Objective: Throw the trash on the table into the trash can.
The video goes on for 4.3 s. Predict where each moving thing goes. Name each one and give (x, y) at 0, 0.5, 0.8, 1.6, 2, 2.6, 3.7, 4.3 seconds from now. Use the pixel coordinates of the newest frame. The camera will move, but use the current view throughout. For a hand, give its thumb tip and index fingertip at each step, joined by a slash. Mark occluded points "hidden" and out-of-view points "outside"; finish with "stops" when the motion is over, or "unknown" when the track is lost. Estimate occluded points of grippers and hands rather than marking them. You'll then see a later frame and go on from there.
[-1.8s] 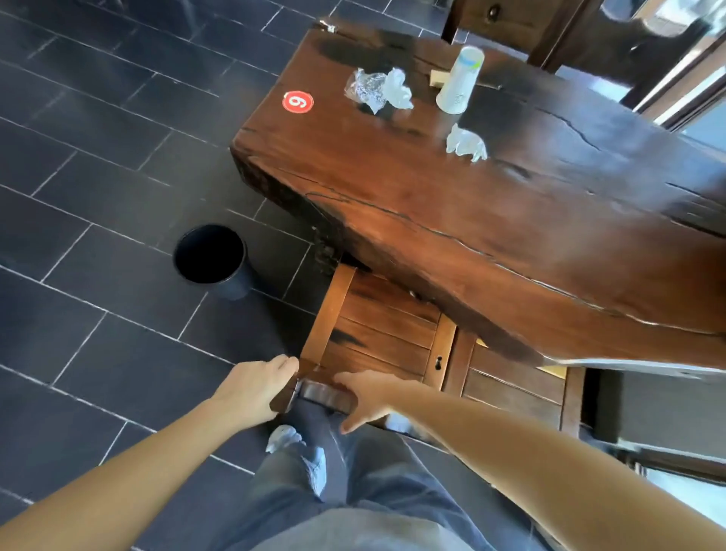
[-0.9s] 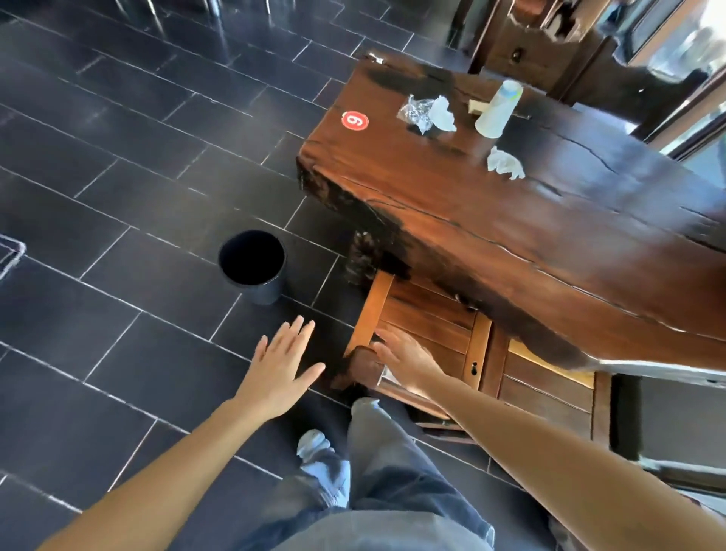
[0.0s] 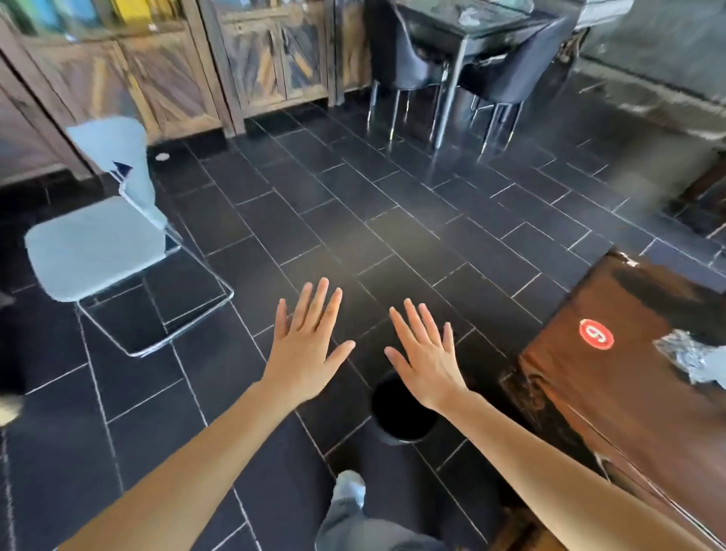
crumpled white tissue: (712, 364) (712, 364) (712, 364) (712, 364) (712, 364) outside (576, 365) (440, 376)
crumpled clear plastic wrapper: (682, 352) (682, 352) (682, 352) (682, 352) (682, 352) (695, 356) (567, 354) (432, 367)
left hand: (349, 337)/(333, 286) (370, 208)/(364, 176) (400, 142)/(403, 118) (601, 195)/(633, 174) (665, 250)/(696, 249) outside (605, 345)/(603, 355) (451, 372)/(453, 367)
right hand: (387, 347)/(394, 308) (383, 222)/(393, 195) (417, 167)/(433, 150) (605, 206)/(639, 206) (668, 284)/(704, 302) (677, 328)/(715, 343) (565, 341)/(582, 344) (435, 359)/(433, 363)

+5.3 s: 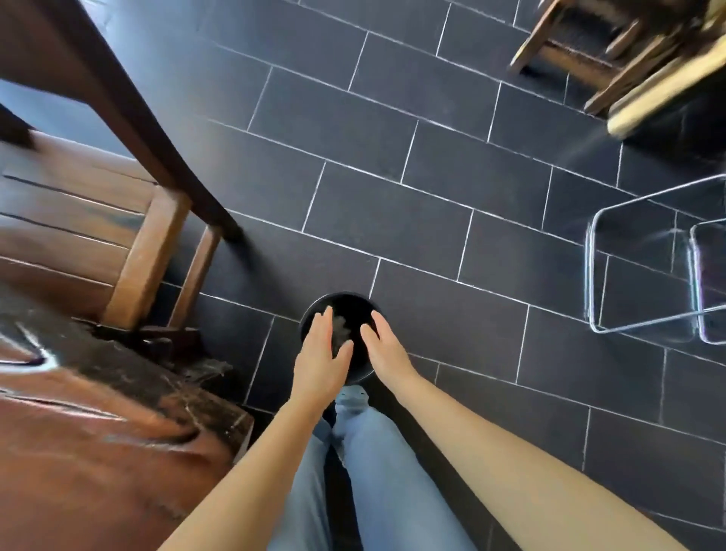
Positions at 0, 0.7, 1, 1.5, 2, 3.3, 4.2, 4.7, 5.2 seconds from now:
crumpled white tissue: outside outside outside outside outside (383, 388) (355, 333) hidden hidden
small tan box: outside outside outside outside outside (325, 400) (341, 324) hidden hidden
left hand: (348, 340)/(326, 306) outside outside outside outside (324, 383)/(336, 404) (348, 323)/(333, 322) (331, 315)/(300, 282) (103, 458)/(6, 447)
right hand: (363, 325)/(372, 309) outside outside outside outside (383, 381)/(381, 379) (366, 337)/(363, 336) (356, 303)/(360, 279) (159, 367)/(130, 310)

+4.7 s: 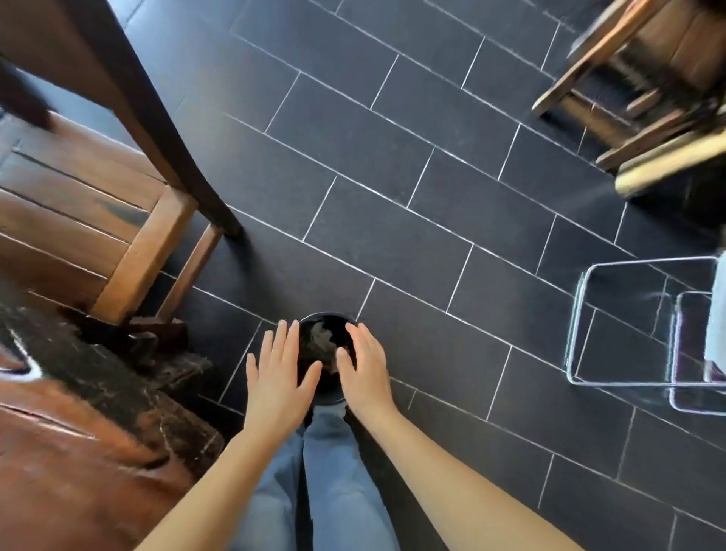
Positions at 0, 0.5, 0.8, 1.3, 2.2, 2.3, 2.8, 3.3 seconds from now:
white paper cup with blue band: outside outside outside outside outside outside outside (319, 367)
left hand: (315, 356)/(290, 317) (72, 495)/outside outside outside outside outside outside (266, 408)/(276, 412)
right hand: (340, 347)/(348, 321) (139, 410)/(119, 349) outside unknown

